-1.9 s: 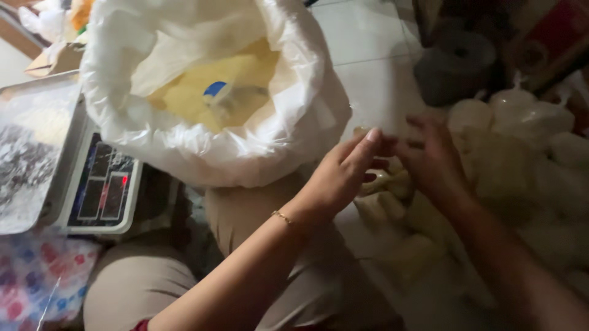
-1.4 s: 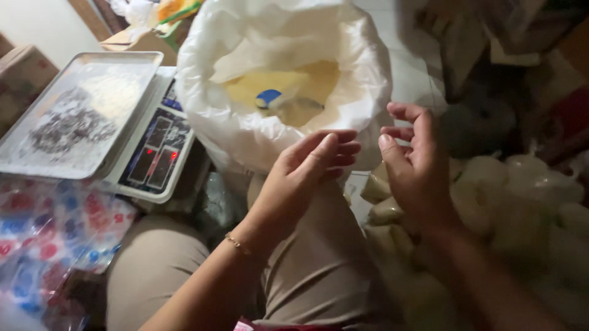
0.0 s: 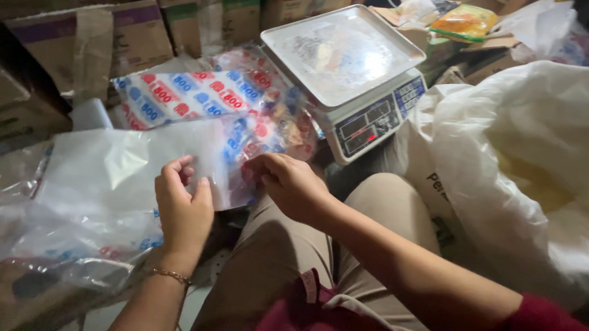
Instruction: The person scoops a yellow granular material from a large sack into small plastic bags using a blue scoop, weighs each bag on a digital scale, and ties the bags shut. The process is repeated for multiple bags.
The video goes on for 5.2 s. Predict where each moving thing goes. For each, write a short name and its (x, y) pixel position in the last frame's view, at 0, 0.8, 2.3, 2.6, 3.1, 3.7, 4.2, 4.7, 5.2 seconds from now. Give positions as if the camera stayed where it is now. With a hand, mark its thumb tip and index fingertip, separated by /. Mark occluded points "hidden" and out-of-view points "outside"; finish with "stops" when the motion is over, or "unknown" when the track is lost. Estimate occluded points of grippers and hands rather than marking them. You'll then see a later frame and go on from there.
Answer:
clear plastic bag: (152, 167) (144, 159) (244, 151) (367, 116) (465, 149) (435, 152) (437, 185) (389, 200) (379, 193)
clear plastic scooping cup: (512, 175) (512, 175) (512, 175) (512, 175) (512, 175) (512, 175) (512, 175) (498, 161) (487, 156)
left hand: (204, 179)/(190, 160) (217, 189)/(203, 162) (251, 167)/(247, 151) (241, 159)/(233, 148) (419, 114)/(400, 109) (404, 102)/(418, 94) (396, 152)/(420, 153) (359, 172)/(384, 167) (352, 166)/(373, 163)
right hand: (266, 174)/(253, 164) (237, 147)/(241, 150) (321, 129)/(315, 131) (445, 91)/(442, 93) (443, 131)/(442, 111) (446, 154)/(427, 134) (548, 162)/(548, 150) (494, 182)/(508, 175) (474, 169)/(483, 163)

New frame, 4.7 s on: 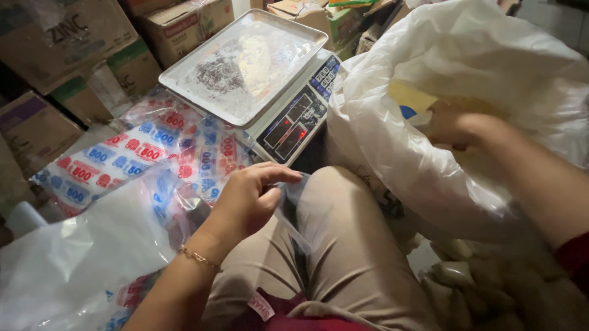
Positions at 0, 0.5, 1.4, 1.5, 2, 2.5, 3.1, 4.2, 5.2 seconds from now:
clear plastic bag: (302, 211) (297, 207) (320, 180) (323, 162) (354, 130) (351, 140) (340, 139) (342, 109) (339, 129)
clear plastic scooping cup: (425, 121) (412, 119) (414, 100) (417, 100) (476, 94) (463, 90) (440, 70) (452, 143) (411, 114)
left hand: (275, 191)/(298, 177) (271, 185)/(291, 174) (303, 151)/(324, 139) (308, 134)/(331, 120) (352, 94)/(372, 78) (369, 83)/(381, 87) (392, 70)/(393, 70) (353, 21)/(348, 21) (367, 72)/(375, 39)
right hand: (426, 144)/(439, 132) (404, 138)/(413, 128) (407, 119)/(399, 105) (419, 122)/(415, 110) (494, 121)/(473, 103) (496, 110)/(479, 80) (442, 66)/(442, 12) (452, 156)/(455, 128) (396, 130)/(383, 128)

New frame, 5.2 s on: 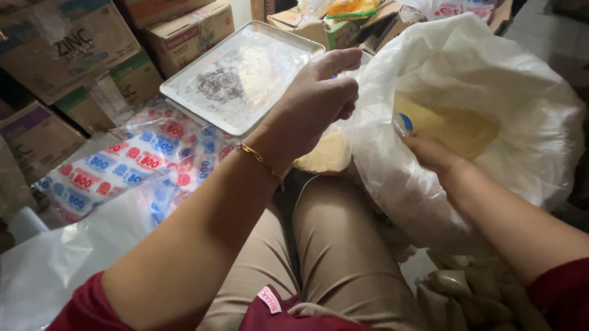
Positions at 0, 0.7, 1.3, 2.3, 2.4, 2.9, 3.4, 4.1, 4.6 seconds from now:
clear plastic bag: (329, 143) (333, 145) (332, 148) (342, 138) (343, 139) (344, 133) (344, 131) (352, 141) (349, 145)
clear plastic scooping cup: (401, 127) (465, 88) (419, 90) (482, 36) (495, 53) (420, 127) (398, 124) (459, 98) (446, 75)
left hand: (354, 88)/(363, 57) (371, 81)/(378, 54) (375, 83)/(376, 54) (365, 80)/(361, 49) (363, 82)/(362, 49) (360, 82)/(360, 47) (363, 86)/(364, 53) (384, 74)/(384, 44) (380, 88)/(378, 57)
right hand: (389, 141)/(377, 140) (514, 123)/(492, 109) (458, 96)/(456, 64) (534, 25)/outside (529, 54)/(536, 30) (416, 149)/(440, 132) (381, 136)/(389, 138) (491, 122)/(484, 111) (506, 88)/(503, 50)

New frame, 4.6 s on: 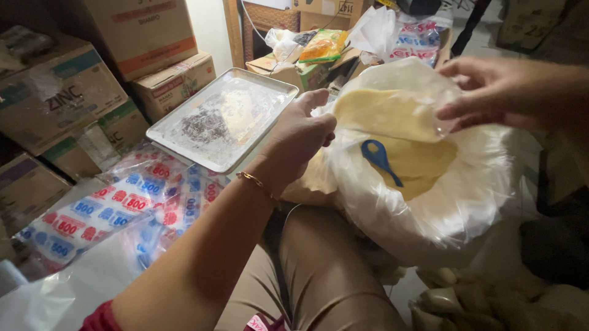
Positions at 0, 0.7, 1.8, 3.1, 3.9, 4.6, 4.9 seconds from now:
clear plastic bag: (315, 175) (312, 171) (309, 169) (320, 175) (312, 175) (308, 155) (311, 147)
clear plastic scooping cup: (394, 106) (407, 73) (371, 155) (374, 108) (425, 131) (380, 169) (380, 169)
left hand: (334, 122)/(332, 95) (321, 123)/(319, 96) (319, 129)/(318, 99) (334, 134)/(327, 102) (319, 129)/(315, 100) (298, 97)/(300, 68) (254, 99)/(252, 86)
right hand: (442, 114)/(438, 82) (443, 88)/(439, 27) (364, 165)/(375, 155) (398, 108)/(395, 71) (433, 138)/(443, 110) (320, 121)/(335, 136) (321, 59)/(338, 86)

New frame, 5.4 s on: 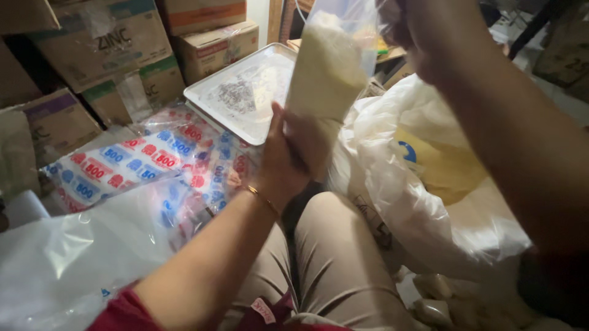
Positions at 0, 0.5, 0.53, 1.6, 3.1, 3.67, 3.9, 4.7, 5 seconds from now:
clear plastic bag: (327, 83) (250, 69) (249, 71) (249, 88) (270, 85) stops
blue plastic scoop: (408, 153) (408, 153) (408, 153) (408, 153) (408, 153) (408, 153) (408, 153) (410, 139) (421, 141)
left hand: (272, 106)/(317, 106) (254, 98)/(210, 60) (254, 102)/(209, 60) (223, 114)/(208, 82) (362, 246)/(358, 221) (365, 257)/(355, 220) (365, 254)/(356, 219) (363, 250)/(360, 216) (360, 250)/(357, 217)

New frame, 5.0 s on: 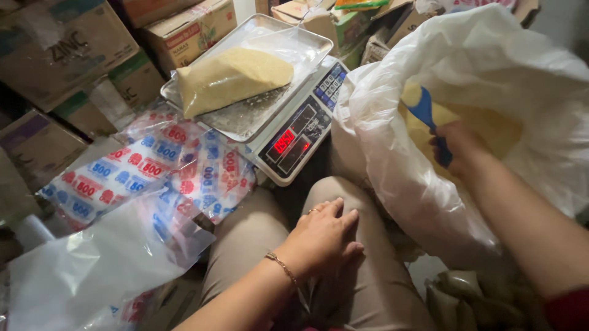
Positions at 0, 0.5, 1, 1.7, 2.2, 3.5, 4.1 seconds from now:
blue plastic scoop: (427, 115) (474, 89) (411, 11) (325, 52) (331, 31) (423, 114) (448, 112)
right hand: (440, 127)/(436, 131) (527, 104)/(518, 111) outside (356, 49)/(351, 50) (362, 28)/(360, 31) (439, 119)/(440, 124) (482, 129)/(472, 131)

